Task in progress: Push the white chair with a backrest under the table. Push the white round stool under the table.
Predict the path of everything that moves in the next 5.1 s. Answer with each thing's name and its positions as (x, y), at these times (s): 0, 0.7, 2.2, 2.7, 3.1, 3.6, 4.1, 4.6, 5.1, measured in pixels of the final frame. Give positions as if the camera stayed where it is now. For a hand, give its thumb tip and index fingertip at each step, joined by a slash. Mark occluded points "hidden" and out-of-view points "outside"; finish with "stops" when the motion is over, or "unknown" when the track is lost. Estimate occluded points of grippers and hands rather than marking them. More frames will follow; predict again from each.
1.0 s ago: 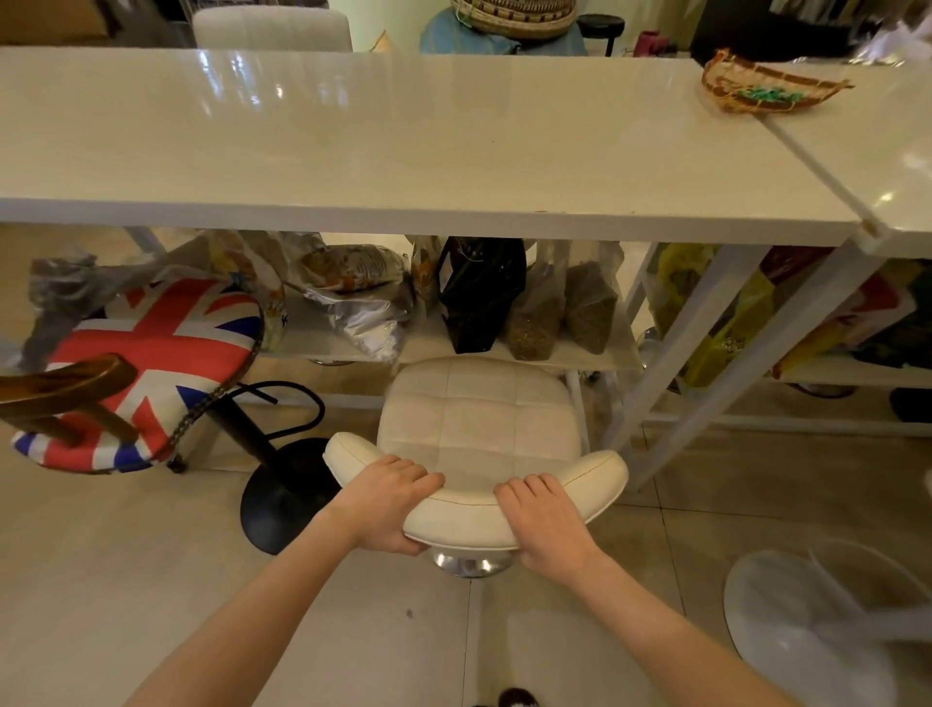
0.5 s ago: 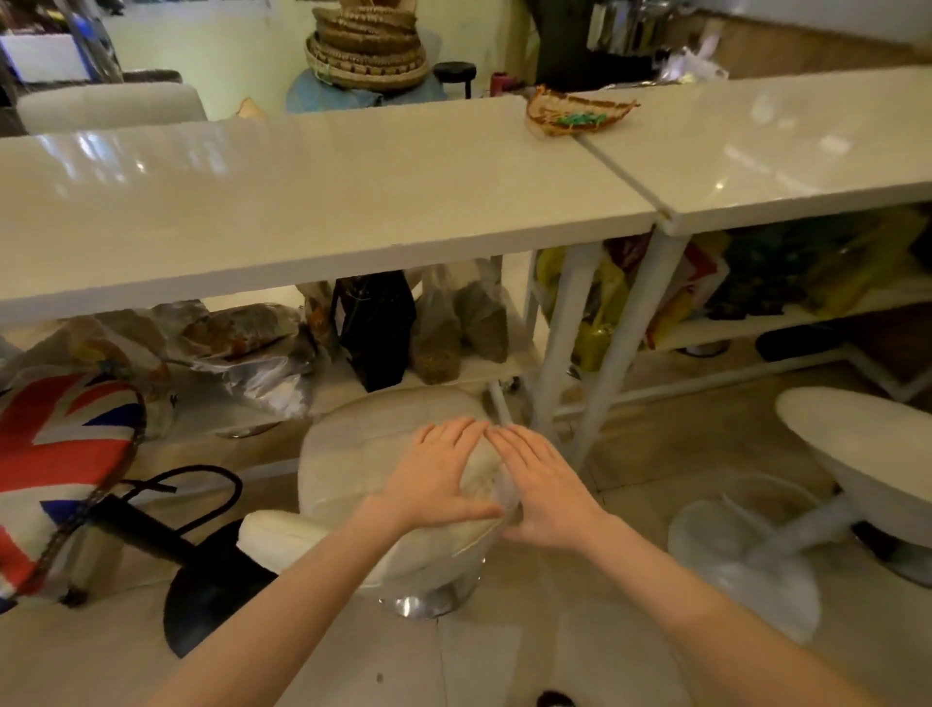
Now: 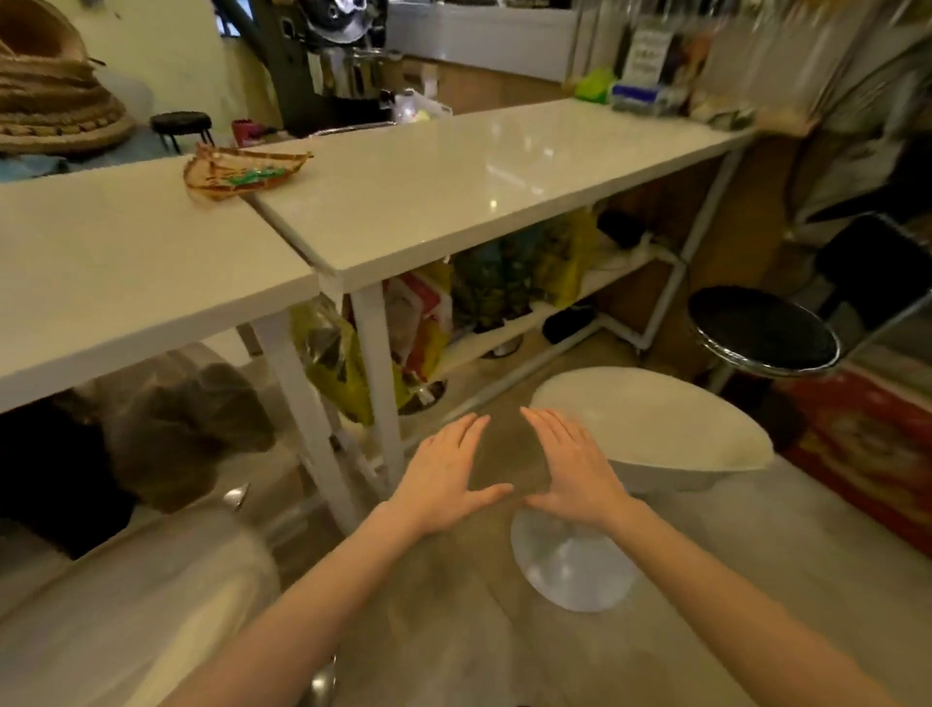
white round stool: (652, 426) (652, 426) (649, 418) (614, 391) (586, 360) (567, 341) (576, 336) (592, 323) (628, 314)
left hand: (518, 481)/(491, 405) (718, 468)/(699, 420) (739, 478)/(731, 489) (679, 440)/(681, 438) (642, 414)/(643, 410) (626, 399)/(626, 384) (653, 380)/(650, 371) (664, 347)/(638, 346) (774, 266)/(739, 244)
right hand: (514, 493)/(523, 403) (725, 425)/(724, 402) (768, 443)/(727, 466) (692, 425)/(685, 426) (657, 389)/(651, 395) (633, 365)/(625, 370) (638, 353)/(627, 355) (662, 339)/(632, 332) (749, 268)/(729, 250)

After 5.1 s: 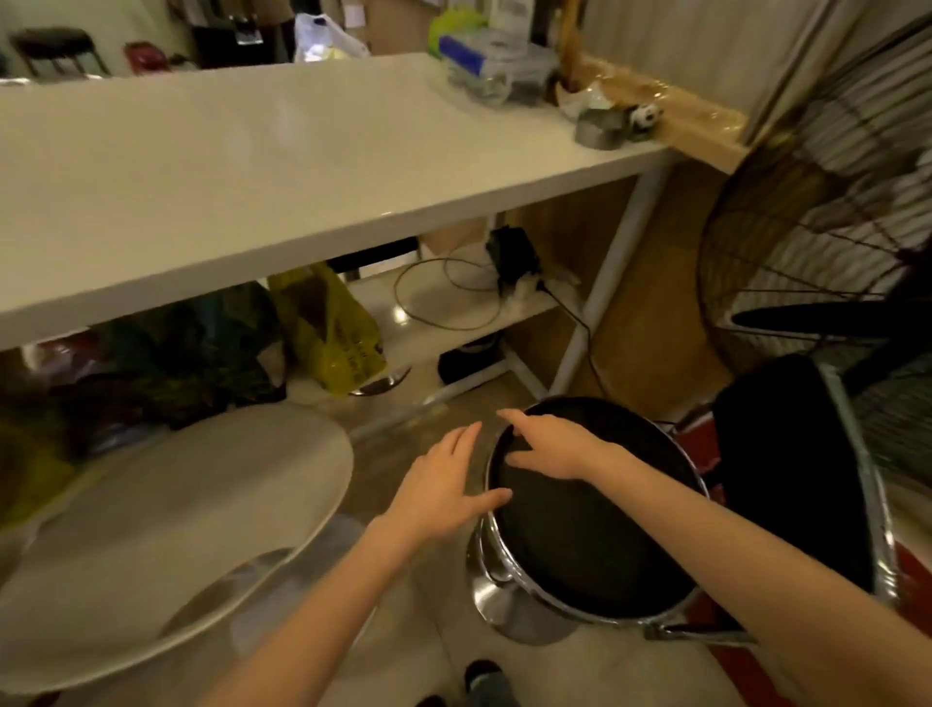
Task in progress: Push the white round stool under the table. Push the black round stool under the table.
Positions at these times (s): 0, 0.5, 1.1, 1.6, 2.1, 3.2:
black round stool with chrome frame: (594, 510) (594, 510) (593, 507) (590, 498) (543, 447) (472, 372)
left hand: (513, 487)/(483, 411) (755, 504)/(698, 430) (906, 566)/(820, 483) (825, 538)/(807, 474) (695, 461)/(688, 426) (508, 356)/(525, 324)
right hand: (504, 455)/(494, 400) (696, 462)/(678, 416) (872, 487)/(800, 446) (813, 464)/(805, 458) (719, 410)/(712, 401) (581, 350)/(572, 335)

